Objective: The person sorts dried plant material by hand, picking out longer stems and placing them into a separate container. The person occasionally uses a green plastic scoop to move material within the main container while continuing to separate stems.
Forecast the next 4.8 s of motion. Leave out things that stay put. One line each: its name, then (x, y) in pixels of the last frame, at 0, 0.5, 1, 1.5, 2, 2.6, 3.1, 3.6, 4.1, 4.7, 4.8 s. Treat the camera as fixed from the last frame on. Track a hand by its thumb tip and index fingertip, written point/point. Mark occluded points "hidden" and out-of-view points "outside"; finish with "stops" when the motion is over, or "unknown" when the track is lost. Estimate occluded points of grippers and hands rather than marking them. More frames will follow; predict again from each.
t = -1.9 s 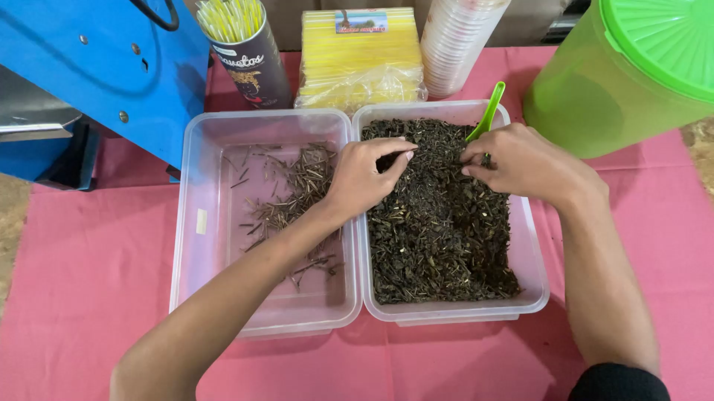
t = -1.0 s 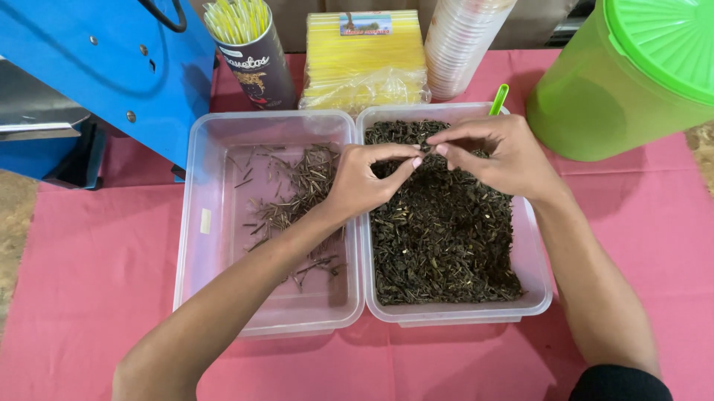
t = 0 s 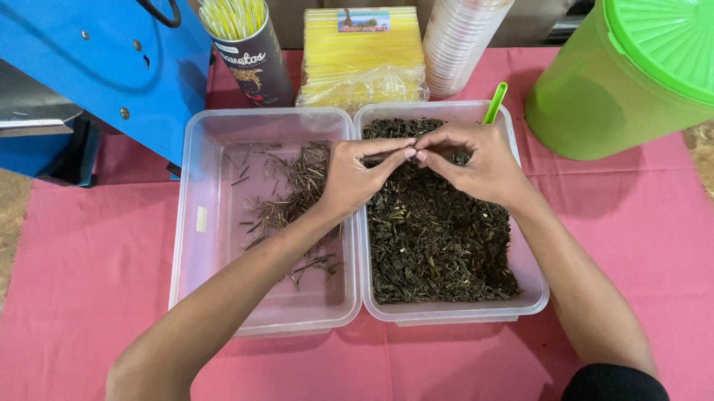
right hand: (424, 155)/(414, 148) (425, 153)/(418, 149) (426, 152)/(418, 145) (422, 156)/(409, 150) (425, 158)/(416, 149) (421, 159)/(412, 157) (420, 160)/(409, 158) (425, 152)/(417, 129) (423, 147)/(418, 134) (429, 153)/(417, 142) (429, 152)/(416, 144)

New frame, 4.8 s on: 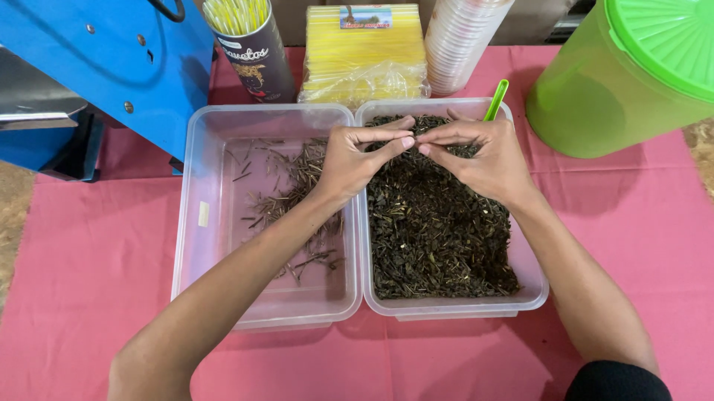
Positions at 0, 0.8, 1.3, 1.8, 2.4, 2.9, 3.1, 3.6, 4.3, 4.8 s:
pinch of dried stems: (415, 140) (417, 147) stops
left hand: (413, 144)/(412, 129) (418, 149)/(420, 135) (420, 151)/(422, 138) (414, 153)/(419, 142) (417, 151)/(421, 141) (418, 153)/(423, 141) (416, 158)/(423, 140) (419, 160)/(423, 143) stops
right hand: (430, 148)/(418, 140) (421, 158)/(405, 151) (421, 158)/(405, 153) (474, 158)/(470, 148) (421, 169)/(417, 159) (418, 161)/(419, 175) (419, 159)/(415, 174) (417, 165)/(421, 180) (415, 168)/(417, 172) (426, 148)/(420, 142)

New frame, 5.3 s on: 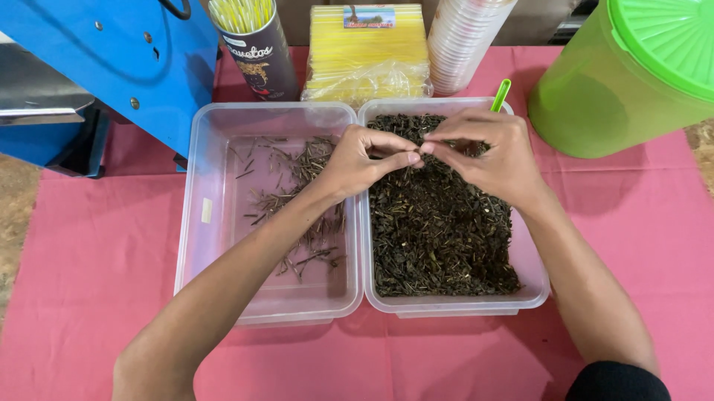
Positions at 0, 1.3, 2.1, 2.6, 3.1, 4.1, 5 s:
left hand: (419, 161)/(426, 150) (415, 146)/(419, 133) (419, 154)/(423, 145) (416, 152)/(420, 139) (417, 151)/(421, 140) (409, 169)/(394, 160) (412, 159)/(418, 152)
right hand: (432, 142)/(423, 137) (465, 149)/(462, 141) (438, 165)/(440, 160) (429, 158)/(430, 150) (429, 147)/(432, 138) (422, 161)/(411, 164) (425, 152)/(413, 140)

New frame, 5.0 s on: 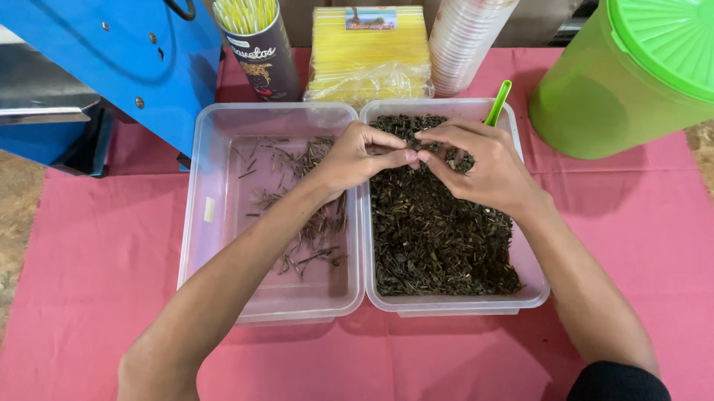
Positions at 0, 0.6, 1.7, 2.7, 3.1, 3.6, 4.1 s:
pinch of dried stems: (416, 151) (418, 151) (420, 154) (384, 159) (304, 176) (272, 170) hidden
left hand: (414, 160)/(419, 153) (413, 160)/(420, 153) (418, 158)/(425, 153) (384, 161)/(389, 154) (306, 186)/(315, 179) (256, 181)/(269, 163) (276, 192)/(284, 183)
right hand: (426, 153)/(415, 141) (428, 148)/(422, 141) (429, 154)/(421, 146) (396, 171)/(393, 167) (316, 182)/(317, 183) (285, 178)/(294, 174) (302, 188)/(294, 180)

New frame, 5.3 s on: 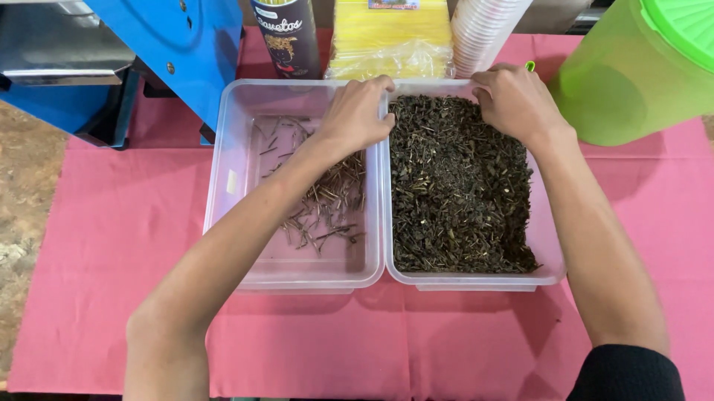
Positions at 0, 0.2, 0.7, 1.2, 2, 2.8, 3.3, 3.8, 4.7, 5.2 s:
green plastic scoop: (529, 68) (529, 68) (529, 68) (515, 97) (534, 73) (517, 87) (503, 92) (512, 77) (550, 118) (536, 173)
left hand: (384, 124)/(394, 93) (394, 121)/(384, 71) (396, 122)/(390, 84) (441, 120)/(446, 103) (477, 124)/(482, 123) (450, 117)/(437, 130) (445, 121)/(441, 131) (438, 108)/(438, 115) (437, 114)/(440, 112) (439, 117)/(441, 115)
right hand: (483, 93)/(472, 77) (482, 92)/(479, 91) (479, 89)/(475, 96) (503, 71)/(529, 72) (511, 76)/(523, 88) (507, 84)/(519, 104) (488, 105)/(501, 116) (504, 71)/(529, 104) (521, 107)/(559, 116) (514, 199)/(516, 201)

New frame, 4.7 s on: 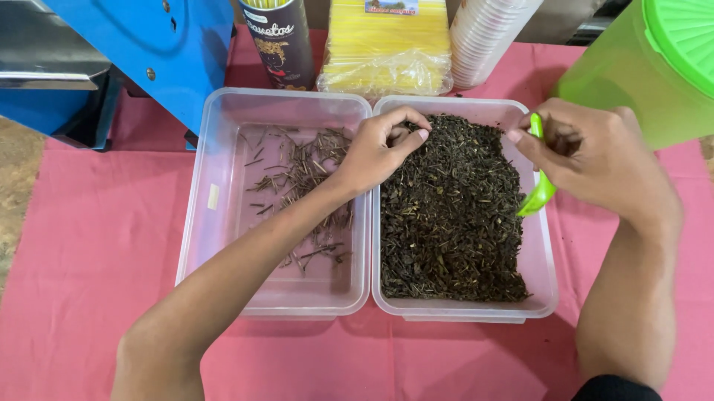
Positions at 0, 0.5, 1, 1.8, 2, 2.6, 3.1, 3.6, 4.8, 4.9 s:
green plastic scoop: (540, 173) (520, 221) (531, 209) (524, 191) (527, 178) (488, 142) (465, 140) (460, 192) (418, 224) (418, 225)
right hand: (516, 137)/(556, 150) (504, 232)/(507, 234) (527, 219)/(521, 220) (518, 202)/(506, 200) (520, 190)/(509, 190) (470, 158)/(462, 122) (464, 150)/(442, 135) (461, 202)/(473, 183) (429, 228)/(456, 241) (435, 228)/(432, 240)

